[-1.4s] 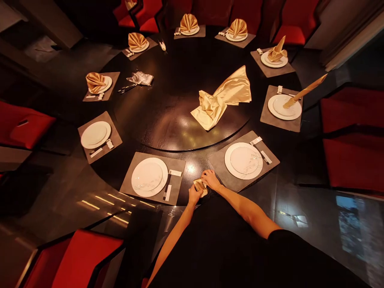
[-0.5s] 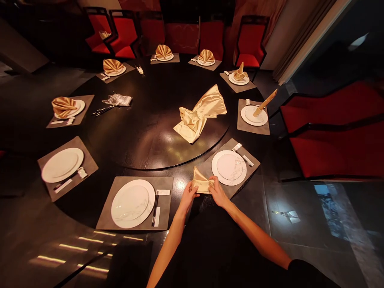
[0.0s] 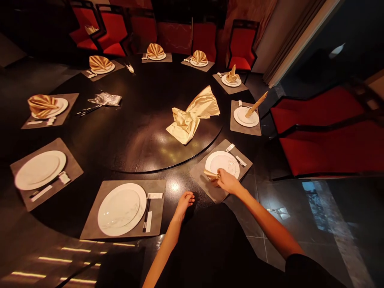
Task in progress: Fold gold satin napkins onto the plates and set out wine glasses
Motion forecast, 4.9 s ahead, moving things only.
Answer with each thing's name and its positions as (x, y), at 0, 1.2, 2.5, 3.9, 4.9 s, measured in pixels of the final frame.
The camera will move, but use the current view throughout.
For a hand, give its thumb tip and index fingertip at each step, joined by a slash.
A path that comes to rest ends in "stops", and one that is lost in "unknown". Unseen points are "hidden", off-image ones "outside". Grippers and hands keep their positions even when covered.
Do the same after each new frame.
gold satin napkin: (212, 177) (222, 166) stops
left hand: (194, 194)/(193, 195) (189, 209)/(187, 211) (226, 159)/(226, 158) (224, 161)/(227, 161) (217, 157)/(219, 155)
right hand: (219, 179)/(217, 175) (237, 168)/(237, 164) (229, 166)/(231, 163) stops

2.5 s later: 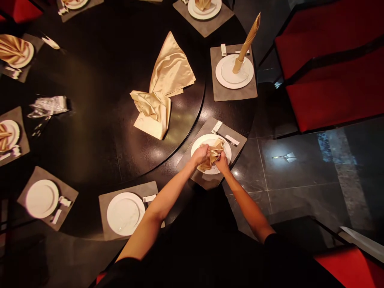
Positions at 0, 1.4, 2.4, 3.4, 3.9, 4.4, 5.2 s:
gold satin napkin: (211, 155) (211, 155) (210, 154) (208, 162) stops
gold satin napkin: (172, 68) (172, 68) (172, 68) hidden hidden (104, 87) outside
left hand: (208, 152)/(209, 150) (207, 154)/(210, 152) (198, 150)/(200, 147) unknown

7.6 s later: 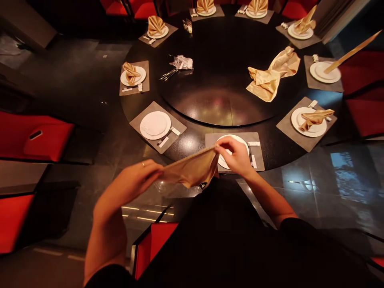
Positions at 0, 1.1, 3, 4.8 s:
gold satin napkin: (192, 169) (191, 136) (188, 135) (183, 144)
left hand: (162, 176)/(162, 173) (174, 155)/(174, 156) unknown
right hand: (216, 147)/(215, 146) (196, 161)/(198, 162) (197, 152)/(200, 154) (194, 155)/(199, 155)

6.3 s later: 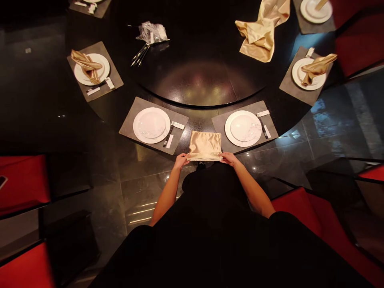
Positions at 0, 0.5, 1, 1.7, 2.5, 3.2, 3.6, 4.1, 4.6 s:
gold satin napkin: (205, 146) (207, 153) (205, 157) (204, 164) (204, 145) (204, 145) (204, 142) (205, 143) (204, 150)
left hand: (192, 155)/(188, 157) (195, 165)/(192, 166) (193, 166)/(191, 166) (164, 177)/(160, 176) (190, 151)/(189, 151) (193, 155)/(197, 153) (194, 149)/(197, 148) (194, 149)/(196, 150) (194, 157)/(198, 151)
right hand: (217, 155)/(221, 156) (219, 161)/(226, 161) (220, 163)/(224, 163) (246, 175)/(248, 169) (215, 149)/(222, 147) (218, 154)/(215, 152) (218, 152)/(216, 150) (216, 155)/(215, 151) (216, 161)/(212, 160)

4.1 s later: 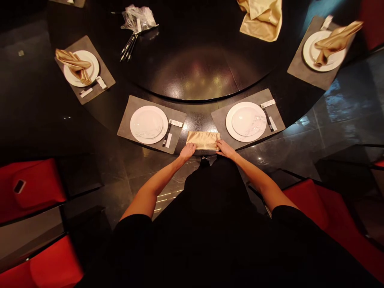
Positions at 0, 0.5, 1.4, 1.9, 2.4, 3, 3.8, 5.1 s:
gold satin napkin: (203, 141) (204, 148) (198, 153) (202, 146) (203, 146) (201, 150) (198, 153) (227, 143)
left hand: (192, 148)/(195, 148) (193, 157)/(196, 150) (201, 158)/(197, 149) (200, 150)/(199, 144) (197, 149)/(194, 145) (199, 153)/(202, 153) (198, 157)/(193, 149) (231, 146)/(227, 145)
right hand: (216, 153)/(215, 148) (216, 159)/(212, 158) (197, 152)/(195, 150) (203, 155)/(199, 153) (210, 151)/(208, 150) (205, 149)/(202, 149) (199, 147)/(197, 147) (238, 150)/(239, 143)

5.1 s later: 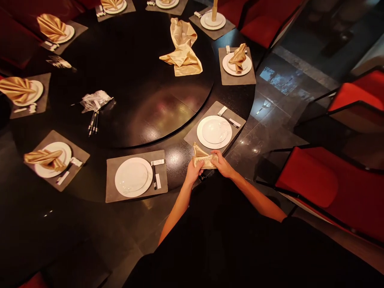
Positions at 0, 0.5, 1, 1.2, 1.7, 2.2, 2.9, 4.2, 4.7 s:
gold satin napkin: (204, 158) (216, 134) (213, 126) (212, 126) (213, 129) stops
gold satin napkin: (183, 33) (183, 33) (183, 33) (183, 33) (183, 33) (183, 33) (183, 33) (190, 47) (191, 57)
large black lazy Susan turntable: (132, 78) (132, 78) (132, 78) (132, 78) (132, 78) (132, 78) (142, 67) (142, 61) (142, 61)
left hand: (204, 161)/(204, 161) (195, 163)/(196, 163) (193, 171)/(193, 172) (194, 170)/(194, 171) (199, 161)/(197, 161) (208, 138)/(205, 138) (190, 145)/(191, 149) (191, 157)/(191, 161) (188, 167)/(189, 168)
right hand: (211, 161)/(211, 154) (218, 136)/(219, 132) (213, 127)/(216, 122) (211, 126)/(216, 121) (228, 126)/(227, 124) (215, 129)/(217, 129) (210, 95)/(206, 91) (190, 74)/(187, 74) (190, 73)/(192, 77)

